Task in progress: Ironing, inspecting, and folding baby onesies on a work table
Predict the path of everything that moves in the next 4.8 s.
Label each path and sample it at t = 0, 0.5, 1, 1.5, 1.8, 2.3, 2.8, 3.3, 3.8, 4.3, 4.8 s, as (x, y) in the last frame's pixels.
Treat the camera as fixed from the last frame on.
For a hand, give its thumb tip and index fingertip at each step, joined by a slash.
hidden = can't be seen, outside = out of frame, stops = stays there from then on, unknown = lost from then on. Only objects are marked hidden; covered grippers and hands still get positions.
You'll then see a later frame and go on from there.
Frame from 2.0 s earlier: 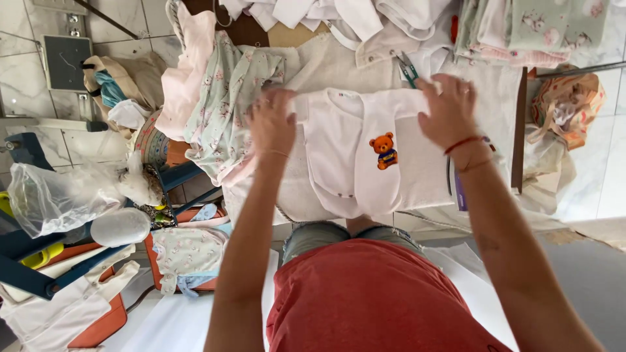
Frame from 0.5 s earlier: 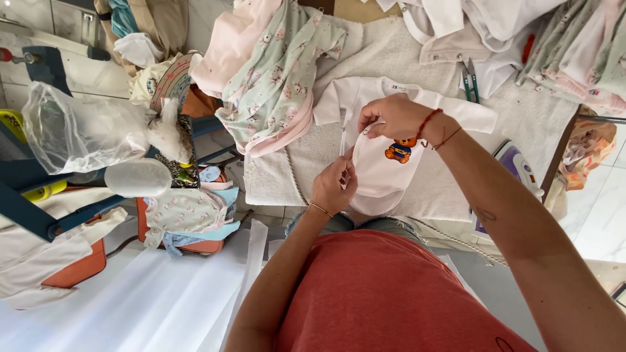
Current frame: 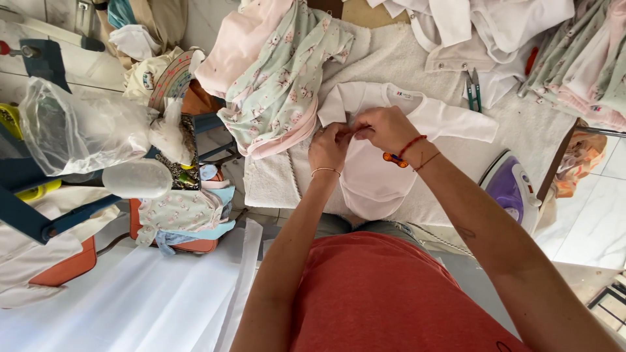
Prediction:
white baby onesie with teddy bear print: (381, 156) (379, 156) (383, 146) (390, 149) (395, 149) (398, 148) (394, 147) (402, 148) (402, 148) (389, 152) (392, 153)
purple and white iron: (511, 194) (511, 194) (511, 194) (511, 194) (511, 194) (511, 194) (511, 194) (511, 194) (525, 204) (480, 135) (521, 183)
left hand: (350, 137)/(346, 131) (345, 137)/(344, 128) (344, 136)/(340, 130) (425, 118)/(414, 110) (428, 107)/(432, 103) (457, 138)/(470, 109) (468, 120)/(473, 112) (476, 121)/(484, 111) (476, 166)/(501, 146) (430, 106)/(424, 96) (385, 107)/(375, 91)
right hand: (356, 135)/(355, 133) (350, 133)/(354, 130) (350, 136)/(356, 116) (485, 133)/(505, 125) (499, 132)/(513, 125) (509, 141)/(524, 118) (534, 124)/(541, 116) (525, 129)/(530, 125) (532, 201)/(552, 197) (482, 132)/(493, 112) (529, 175)/(550, 164)

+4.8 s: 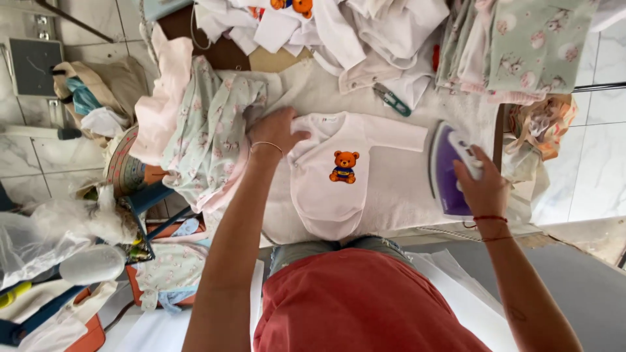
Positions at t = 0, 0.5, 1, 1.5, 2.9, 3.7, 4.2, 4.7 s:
purple and white iron: (455, 169) (464, 171) (464, 171) (464, 171) (464, 171) (458, 172) (363, 259) (337, 266)
left hand: (307, 132)/(295, 120) (318, 217)/(317, 201) (308, 235)/(310, 232) (311, 224)/(307, 221) (321, 218)/(311, 218) (343, 256)/(343, 225) (281, 248)/(288, 243) (260, 262)/(268, 259)
right hand: (454, 162)/(471, 146) (344, 225)/(341, 218) (339, 237)/(338, 236) (334, 233)/(331, 227) (335, 217)/(335, 216) (466, 176)/(494, 167) (363, 266)/(364, 242) (334, 274)/(338, 249)

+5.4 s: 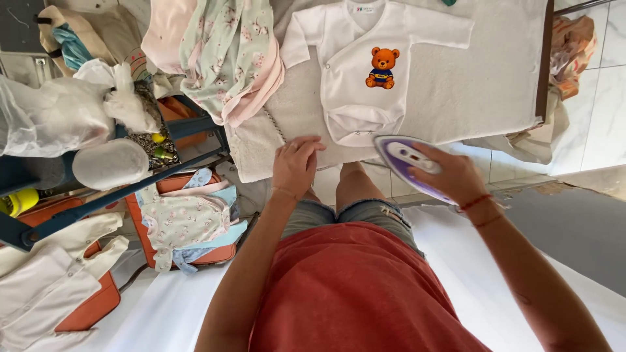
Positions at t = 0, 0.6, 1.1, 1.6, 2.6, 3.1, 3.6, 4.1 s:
white baby onesie with teddy bear print: (365, 71) (365, 66) (370, 64) (365, 68) (361, 43) (372, 29) (372, 32) (379, 59)
purple and white iron: (419, 168) (499, 60) (482, 40) (482, 40) (482, 40) (482, 40) (482, 40) (509, 76)
left hand: (315, 149)/(324, 147) (361, 134)/(378, 124) (361, 111)/(360, 94) (332, 143)/(317, 105) (365, 89)/(360, 90) (387, 65)/(386, 64) (387, 66)/(387, 68) (367, 111)/(363, 114)
right hand: (413, 173)/(415, 145) (489, 67)/(501, 43) (393, 75)/(404, 67) (344, 146)/(329, 118) (354, 67)/(345, 70) (388, 46)/(383, 51) (434, 17)/(436, 9) (522, 75)/(545, 64)

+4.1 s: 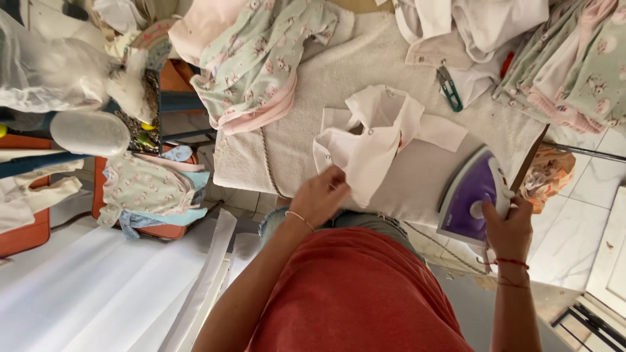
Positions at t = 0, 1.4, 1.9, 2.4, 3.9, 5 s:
white baby onesie with teddy bear print: (377, 140) (379, 185) stops
purple and white iron: (475, 198) (490, 191) (490, 191) (489, 185) (382, 117) (357, 77)
left hand: (346, 183)/(343, 183) (349, 97)/(350, 83) (378, 105)/(372, 99) (397, 137)/(408, 119) (292, 132)/(292, 109) (295, 133)/(298, 109)
right hand: (485, 203)/(506, 201) (406, 161)/(429, 136) (390, 157)/(390, 146) (498, 179)/(522, 174) (377, 117)/(384, 86) (358, 87)/(362, 54)

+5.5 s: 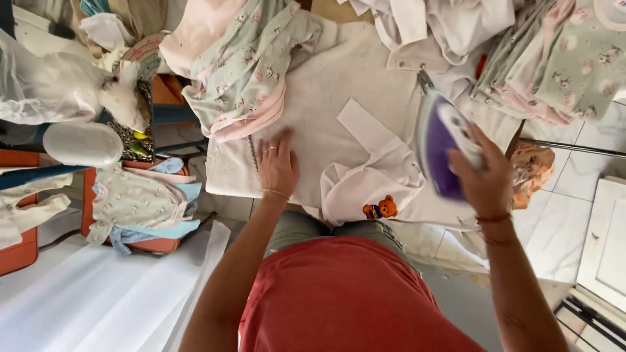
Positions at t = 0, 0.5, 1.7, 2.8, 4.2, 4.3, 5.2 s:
white baby onesie with teddy bear print: (372, 184) (377, 186) (181, 225) (130, 229) (153, 270) (153, 269) (150, 277)
purple and white iron: (448, 147) (520, 168) (469, 221) stops
left hand: (293, 152)/(295, 134) (337, 188)/(327, 193) (124, 324)/(145, 313) (74, 279)/(87, 279) outside/(126, 349) outside/(127, 349) outside
right hand: (449, 152)/(468, 126) (499, 198)/(545, 184) (64, 155)/(43, 139) (6, 98)/outside (143, 336)/(145, 333) (145, 335)/(148, 331) (148, 332)/(156, 328)

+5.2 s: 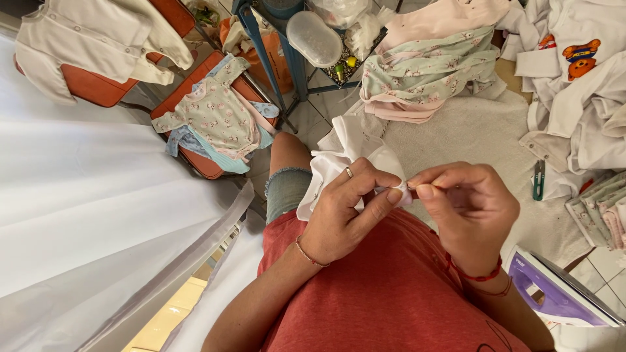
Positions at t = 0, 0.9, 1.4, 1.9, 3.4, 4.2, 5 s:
left hand: (396, 195)/(404, 190) (403, 195)/(410, 193) (403, 194)/(410, 193) (400, 195)/(408, 193) (403, 193)/(412, 192) (409, 191)/(406, 192) (407, 189)/(405, 189)
right hand: (423, 185)/(440, 184) (435, 184)/(450, 180) (432, 185)/(449, 183) (429, 183)/(436, 177) (430, 183)/(439, 176) (426, 181)/(424, 177) (433, 179)/(432, 183)

